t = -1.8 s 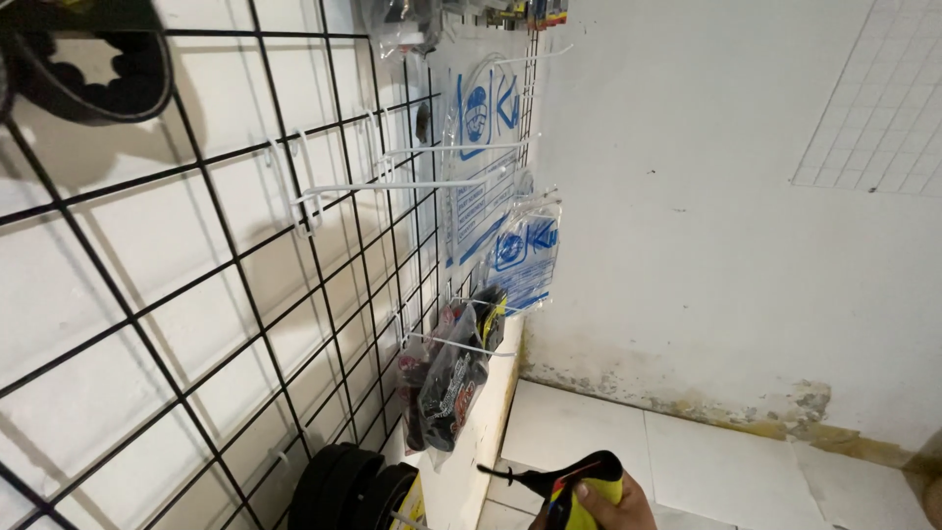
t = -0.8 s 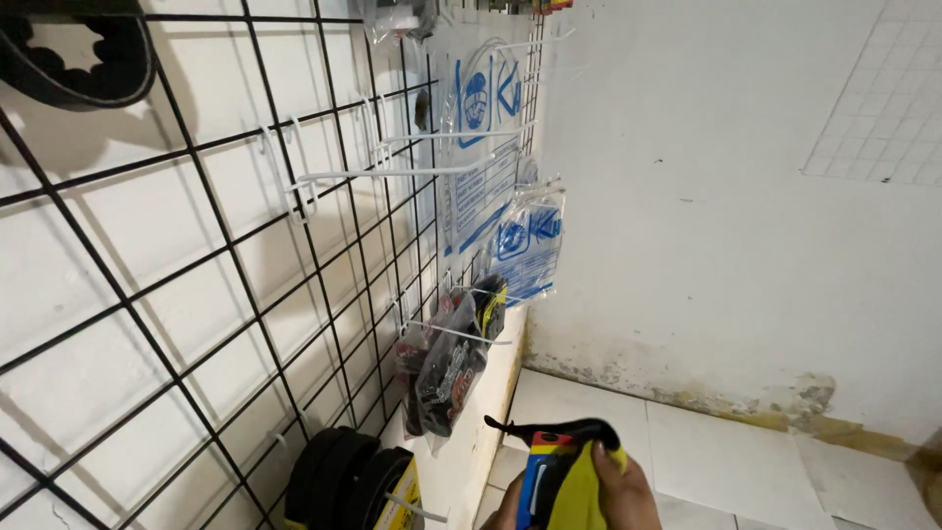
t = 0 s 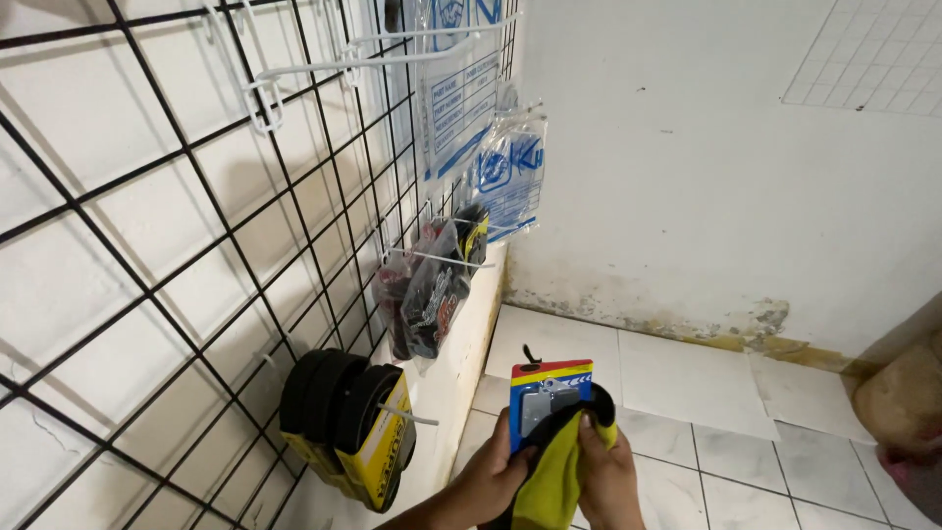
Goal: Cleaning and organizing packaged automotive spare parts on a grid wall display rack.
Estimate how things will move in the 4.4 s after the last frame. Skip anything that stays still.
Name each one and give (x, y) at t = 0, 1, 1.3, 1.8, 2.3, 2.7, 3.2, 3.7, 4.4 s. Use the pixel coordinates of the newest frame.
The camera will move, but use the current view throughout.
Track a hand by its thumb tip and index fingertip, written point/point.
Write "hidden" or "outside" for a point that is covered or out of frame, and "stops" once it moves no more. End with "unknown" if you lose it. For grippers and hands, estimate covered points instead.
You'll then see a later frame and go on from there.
yellow cloth with black trim: (552, 471) (559, 467) (588, 452) (562, 460) (566, 464) (561, 465) (566, 451) (582, 446) (574, 416)
blue OSK brake pad pack: (548, 402) (546, 404) (552, 433) (557, 406) (554, 404) (564, 391) (553, 397) (557, 413) (547, 409)
left hand: (529, 459)/(535, 405) (522, 441)/(530, 435) (544, 473)/(552, 432) (532, 472)/(534, 399) (530, 473)/(532, 399) (530, 478)/(538, 408) (532, 460)/(531, 391) (542, 465)/(542, 406) (551, 431)/(550, 394)
right hand: (587, 421)/(571, 420) (590, 421)/(585, 414) (600, 400)/(595, 395) (575, 422)/(580, 407) (561, 427)/(576, 402) (573, 404)/(571, 398) (584, 400)/(580, 397) (597, 404)/(592, 399) (589, 387)/(587, 384)

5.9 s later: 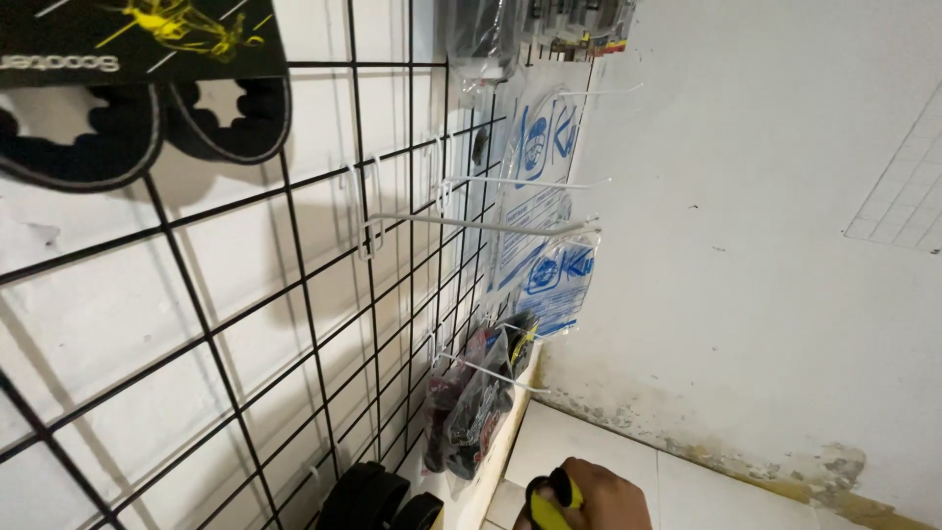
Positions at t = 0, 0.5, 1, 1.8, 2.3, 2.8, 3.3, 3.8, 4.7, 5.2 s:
yellow cloth with black trim: (548, 508) (558, 496) (586, 510) (577, 507) (582, 515) (590, 519) (597, 513) (617, 494) (612, 501) (619, 504)
blue OSK brake pad pack: hidden hidden outside (538, 492) (547, 479) (566, 458) (586, 439) (592, 437) (594, 426) (603, 438)
right hand: (547, 493)/(565, 496) (552, 487)/(574, 502) (587, 475)/(587, 491) (602, 465)/(593, 469) (614, 470)/(600, 465) (620, 461)/(605, 465) (628, 461)/(607, 461) (626, 445)/(616, 432) (645, 453)/(626, 451) (632, 446)/(625, 440)

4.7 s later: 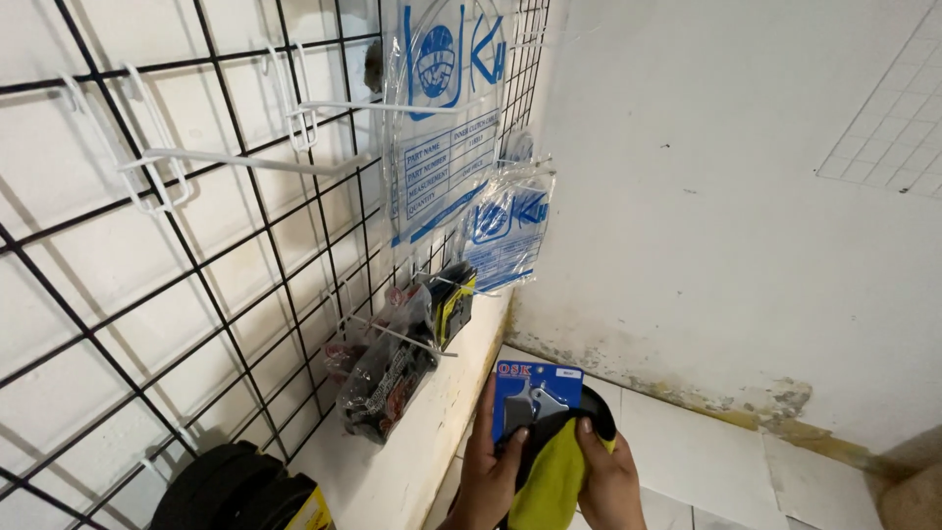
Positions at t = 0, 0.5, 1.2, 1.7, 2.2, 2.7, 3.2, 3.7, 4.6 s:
yellow cloth with black trim: (552, 474) (558, 479) (538, 489) (575, 492) (562, 511) (560, 498) (567, 504) (547, 513) (569, 525)
blue OSK brake pad pack: (533, 403) (539, 418) (522, 429) (530, 447) (543, 455) (540, 457) (536, 458) (532, 451) (572, 448)
left hand: (523, 439)/(499, 378) (531, 458)/(506, 394) (510, 466)/(491, 406) (518, 492)/(525, 419) (514, 519)/(533, 434) (533, 513)/(539, 444) (530, 512)/(532, 437) (520, 494)/(499, 421) (556, 490)/(533, 419)
right hand: (589, 426)/(571, 424) (574, 421)/(568, 414) (569, 428)/(553, 420) (577, 441)/(562, 442) (547, 458)/(553, 453) (561, 438)/(560, 443) (578, 445)/(575, 449) (581, 450)/(562, 458) (592, 474)/(587, 465)

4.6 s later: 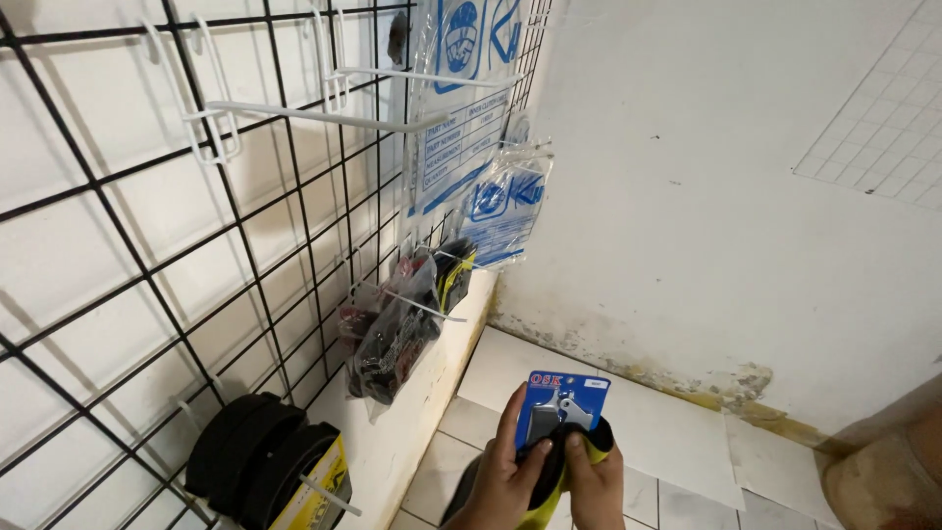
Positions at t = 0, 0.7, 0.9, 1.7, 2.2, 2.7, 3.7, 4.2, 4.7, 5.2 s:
yellow cloth with black trim: (551, 486) (544, 471) (540, 478) (568, 483) (564, 452) (555, 452) (542, 407) (581, 412) (618, 386) (610, 276)
blue OSK brake pad pack: (559, 412) (562, 401) (560, 400) (576, 386) (582, 370) (569, 362) (545, 343) (586, 341) (633, 294) (630, 189)
left hand: (543, 450)/(523, 385) (534, 430)/(527, 378) (536, 425)/(528, 373) (502, 394)/(548, 353) (516, 391)/(552, 345) (504, 388)/(542, 341) (536, 384)/(518, 323) (572, 379)/(550, 316) (614, 335)/(595, 283) (609, 233)/(597, 185)
right hand: (574, 440)/(569, 432) (560, 424)/(564, 411) (561, 415)/(564, 403) (571, 425)/(580, 385) (568, 414)/(579, 367) (561, 405)/(566, 358) (553, 392)/(556, 352) (603, 378)/(593, 368) (645, 329)/(636, 324) (631, 231)/(626, 226)

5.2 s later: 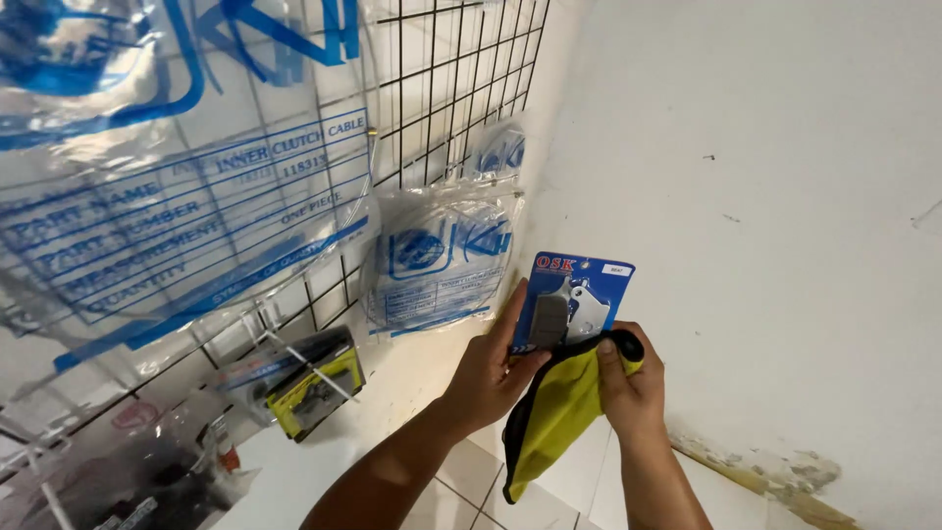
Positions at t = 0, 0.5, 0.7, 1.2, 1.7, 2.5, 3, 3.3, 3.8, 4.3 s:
yellow cloth with black trim: (556, 409) (578, 265) (596, 230) (591, 178) (616, 136) (631, 78) (602, 75) (588, 84) (580, 97) (644, 148)
blue OSK brake pad pack: (571, 306) (614, 160) (635, 126) (630, 72) outside outside outside outside outside hidden
left hand: (544, 359)/(527, 286) (572, 219)/(564, 148) (582, 191)/(583, 112) (568, 135)/(576, 50) (595, 53)/outside outside outside outside (557, 2)/outside (603, 326)/(597, 292)
right hand: (603, 343)/(597, 333) (617, 205)/(610, 198) (621, 169)/(613, 165) (605, 105)/(598, 103) (644, 13)/(631, 13) outside outside outside outside (648, 78)/(644, 38)

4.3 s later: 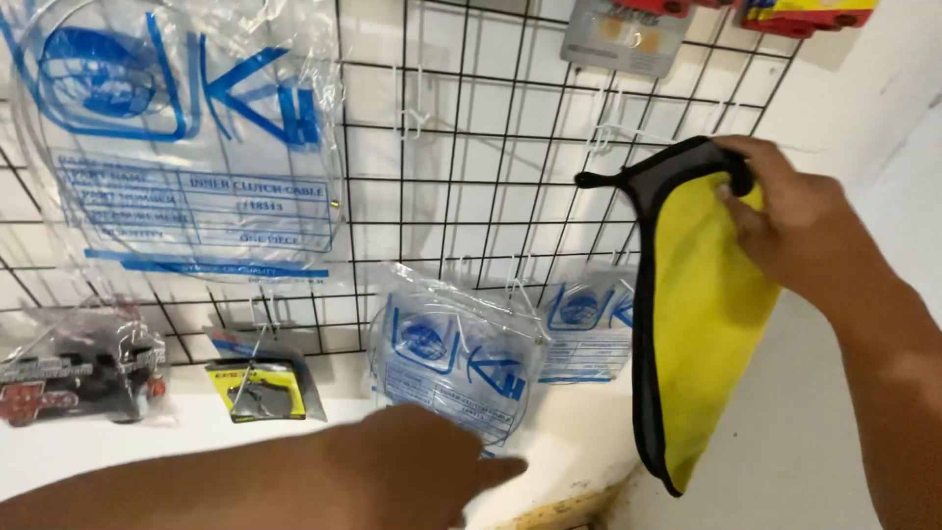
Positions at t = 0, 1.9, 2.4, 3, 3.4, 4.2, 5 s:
yellow cloth with black trim: (695, 302) outside (282, 502) outside outside outside outside
yellow and black brake pad pack: (258, 392) (258, 392) (263, 407) (257, 426) (228, 423) (211, 475) outside
left hand: (463, 517)/(522, 470) outside (207, 495)/(220, 422) (208, 526)/(235, 452) (182, 520)/(222, 447) (174, 519)/(218, 478) outside
right hand: (727, 200)/(722, 138) outside/(378, 501) (315, 462)/(332, 430) (296, 467)/(310, 457) (271, 466)/(284, 460) (268, 529)/(278, 514) outside

